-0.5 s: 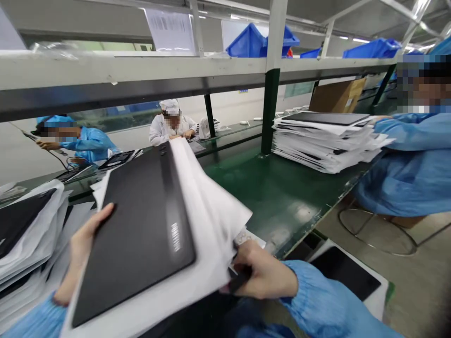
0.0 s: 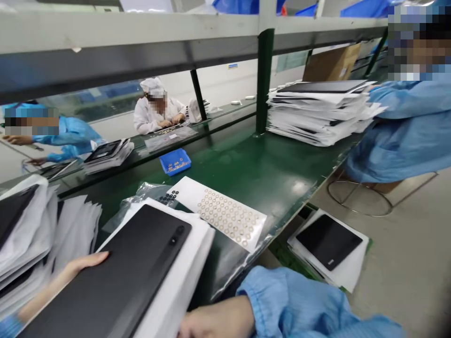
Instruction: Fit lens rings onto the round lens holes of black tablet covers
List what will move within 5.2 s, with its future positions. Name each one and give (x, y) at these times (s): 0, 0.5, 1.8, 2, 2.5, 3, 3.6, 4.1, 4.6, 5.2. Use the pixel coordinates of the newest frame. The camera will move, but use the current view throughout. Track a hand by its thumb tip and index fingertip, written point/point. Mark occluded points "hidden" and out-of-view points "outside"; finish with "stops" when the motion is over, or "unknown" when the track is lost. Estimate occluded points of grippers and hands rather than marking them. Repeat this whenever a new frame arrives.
stack of black tablet covers with white sheets: (150, 272) (148, 309) (128, 305) stops
black tweezers: (244, 230) (244, 211) (203, 210) (212, 229) (220, 231) (221, 231) (227, 234) (226, 239) (215, 235) (168, 151)
gold adhesive ring: hidden hidden (192, 247) (192, 265) (196, 263) (196, 263) (195, 260) (193, 261) (185, 269) hidden

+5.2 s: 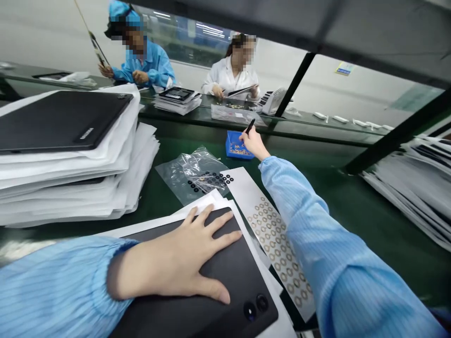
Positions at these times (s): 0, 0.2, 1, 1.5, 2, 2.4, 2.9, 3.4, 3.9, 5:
black tweezers: (249, 130) (241, 128) (211, 159) (221, 158) (206, 171) (204, 173) (207, 172) (248, 201) (276, 275) (337, 311)
clear plastic sheet of black lens rings: (194, 175) (194, 175) (194, 175) (198, 167) (197, 164) (198, 164) (197, 164) (194, 168) stops
left hand: (227, 302)/(241, 234) (224, 277)/(238, 230) (197, 174)/(196, 187) (201, 173)/(201, 176) (202, 176)/(203, 179) (201, 177)/(202, 179) (203, 180)/(203, 182) unknown
right hand: (241, 130)/(240, 130) (234, 137)/(231, 140) (202, 166)/(206, 170) (215, 165)/(215, 165) (199, 177)/(208, 183) (201, 178)/(208, 185) (204, 176)/(206, 182) (239, 221)/(244, 229) (266, 299)/(271, 313) (300, 283)/(292, 311)

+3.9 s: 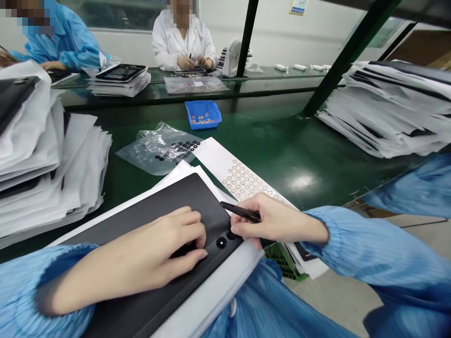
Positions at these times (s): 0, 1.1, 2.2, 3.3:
black tweezers: (240, 211) (280, 216) (274, 214) (155, 137)
left hand: (202, 244)/(196, 258) (200, 256)/(230, 239) (200, 259)/(231, 240) (208, 264)/(219, 244)
right hand: (234, 231)/(239, 238) (253, 207)/(252, 230) (244, 210)/(249, 231) (145, 155)/(157, 158)

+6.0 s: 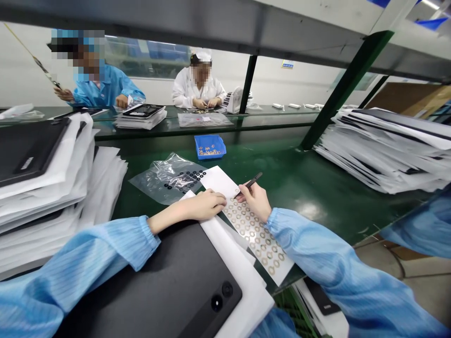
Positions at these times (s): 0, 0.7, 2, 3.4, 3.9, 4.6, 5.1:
black tweezers: (248, 185) (267, 256) (263, 262) (274, 276) (264, 298) (208, 128) (174, 192)
gold adhesive ring: hidden (239, 293) (226, 289) (227, 285) (225, 318) hidden hidden
left hand: (223, 206)/(226, 210) (220, 248)/(224, 252) (208, 306)/(225, 309) (208, 317)/(231, 297) (209, 293)/(217, 291) (180, 250)/(181, 252) (163, 199)/(162, 206)
right hand: (235, 184)/(240, 188) (257, 254)/(252, 269) (250, 257)/(246, 273) (254, 279)/(249, 276) (266, 300)/(256, 298) (203, 132)/(202, 135) (172, 204)/(175, 201)

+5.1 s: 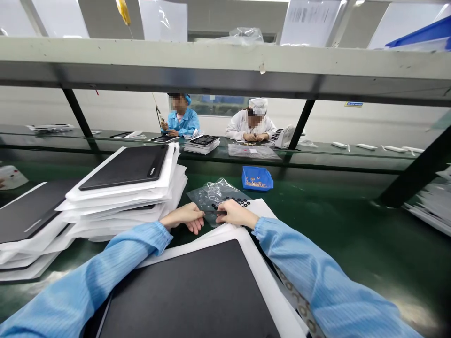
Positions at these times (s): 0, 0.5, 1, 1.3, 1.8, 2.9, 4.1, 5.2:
black tweezers: (221, 212) (219, 212) (220, 200) (214, 203) (213, 206) (274, 291) (305, 294) (327, 334)
left hand: (210, 216)/(207, 222) (210, 211)/(210, 218) (215, 205)/(217, 207) (217, 208)/(218, 210) (218, 208)/(219, 211) (219, 244)/(212, 245) outside outside
right hand: (216, 223)/(219, 221) (219, 219)/(219, 221) (217, 205)/(218, 210) (213, 209)/(214, 212) (218, 213)/(214, 215) (269, 317)/(275, 328) (276, 298)/(288, 335) (299, 302)/outside

